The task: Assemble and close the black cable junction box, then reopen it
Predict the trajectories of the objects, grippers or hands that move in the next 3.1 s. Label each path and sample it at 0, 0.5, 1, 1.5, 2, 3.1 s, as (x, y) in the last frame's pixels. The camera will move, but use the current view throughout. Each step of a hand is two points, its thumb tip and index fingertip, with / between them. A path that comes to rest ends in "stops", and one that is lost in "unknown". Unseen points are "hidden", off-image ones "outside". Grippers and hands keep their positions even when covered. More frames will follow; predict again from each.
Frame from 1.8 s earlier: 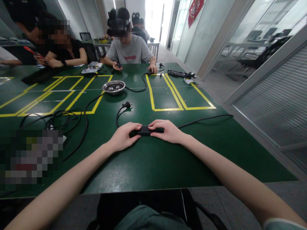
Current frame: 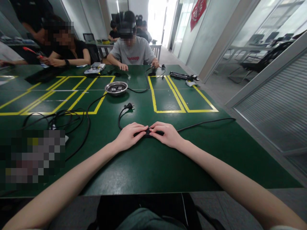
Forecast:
black junction box cover: (148, 130) (146, 131) (147, 133) (146, 132) (146, 133) (160, 120)
black junction box base: (148, 135) (147, 136) (147, 137) (147, 136) (147, 137) (159, 124)
black power cable with inline circuit board: (148, 133) (147, 133) (147, 134) (147, 134) (147, 135) (160, 122)
left hand: (146, 133)/(149, 129) (145, 138)/(149, 128) (146, 139)/(148, 130) (147, 138)/(147, 129) (147, 134)/(144, 134) (143, 132)/(146, 121)
right hand: (149, 133)/(150, 136) (150, 134)/(151, 134) (150, 138)/(146, 132) (153, 137)/(147, 131) (155, 136)/(149, 135) (160, 125)/(157, 116)

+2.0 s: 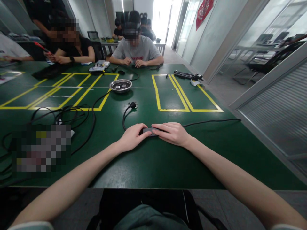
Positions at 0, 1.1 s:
black junction box cover: (149, 130) (164, 119)
black junction box base: (150, 135) (163, 122)
black power cable with inline circuit board: (150, 132) (164, 120)
left hand: (150, 132)/(147, 132) (146, 130)/(150, 119)
right hand: (158, 134)/(152, 132) (163, 123)/(160, 114)

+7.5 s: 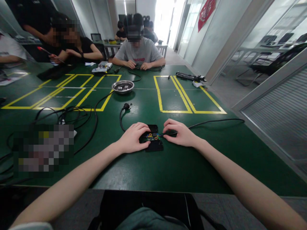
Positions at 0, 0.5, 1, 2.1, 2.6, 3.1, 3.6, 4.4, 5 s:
black junction box cover: (152, 128) (150, 122) stops
black power cable with inline circuit board: (153, 137) (150, 131) (149, 130) (150, 131) (150, 131) (151, 132) (150, 131) (149, 126) (151, 133)
left hand: (148, 143)/(151, 133) (150, 141)/(151, 126) (151, 138)/(151, 125) (150, 136)/(151, 126) (147, 135)/(148, 124) (147, 137)/(150, 126) (135, 134)/(135, 133) (134, 123)/(124, 129) (135, 125)/(123, 131)
right hand: (163, 136)/(163, 136) (160, 131)/(162, 134) (159, 130)/(161, 132) (159, 130)/(161, 132) (158, 134)/(160, 132) (159, 133)/(161, 133) (163, 133)/(164, 133) (171, 120)/(183, 128) (177, 122)/(189, 131)

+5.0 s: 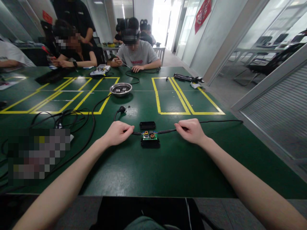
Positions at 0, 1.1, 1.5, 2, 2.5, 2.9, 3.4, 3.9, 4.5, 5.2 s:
black junction box base: (150, 144) (150, 144) (150, 144) (150, 144) (150, 144) (150, 144) (151, 142) (150, 141) (150, 141) (149, 137)
left hand: (133, 128)/(122, 134) (132, 134)/(124, 139) (132, 134)/(125, 139) (133, 133)/(125, 138) (133, 135)/(126, 139) (135, 135)/(129, 141) (141, 141)/(143, 141) (141, 139)/(141, 142) (142, 138)/(140, 142) (141, 132)/(141, 133)
right hand: (175, 124)/(187, 133) (171, 129)/(181, 134) (167, 132)/(177, 136) (168, 132)/(178, 136) (168, 133)/(177, 136) (165, 134)/(172, 139) (161, 140)/(158, 141) (160, 140)/(157, 140) (160, 140)/(158, 140) (158, 137)/(153, 132)

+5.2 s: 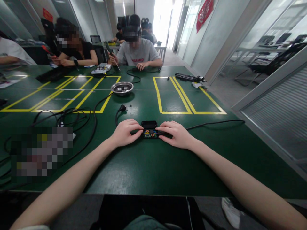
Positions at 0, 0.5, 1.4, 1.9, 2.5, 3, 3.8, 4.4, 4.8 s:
black junction box cover: (149, 125) (150, 126) (151, 127) (152, 127) (151, 130) stops
left hand: (142, 131)/(143, 132) (145, 140)/(146, 130) (145, 140)/(149, 122) (144, 140)/(149, 123) (145, 140)/(149, 128) (145, 140)/(149, 132) (145, 140)/(148, 132) (147, 141)/(149, 132) (146, 137)/(149, 131)
right hand: (159, 136)/(154, 131) (157, 138)/(152, 129) (160, 137)/(152, 128) (161, 135)/(154, 131) (161, 137)/(159, 137) (161, 137)/(163, 138) (159, 140)/(155, 131) stops

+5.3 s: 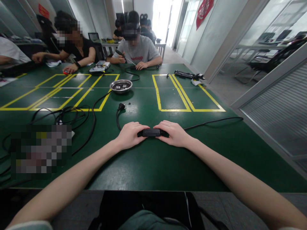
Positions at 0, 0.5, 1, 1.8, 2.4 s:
left hand: (146, 136)/(149, 130) (148, 136)/(149, 130) (151, 140)/(149, 133) (155, 143)/(148, 135) (153, 139)/(146, 133)

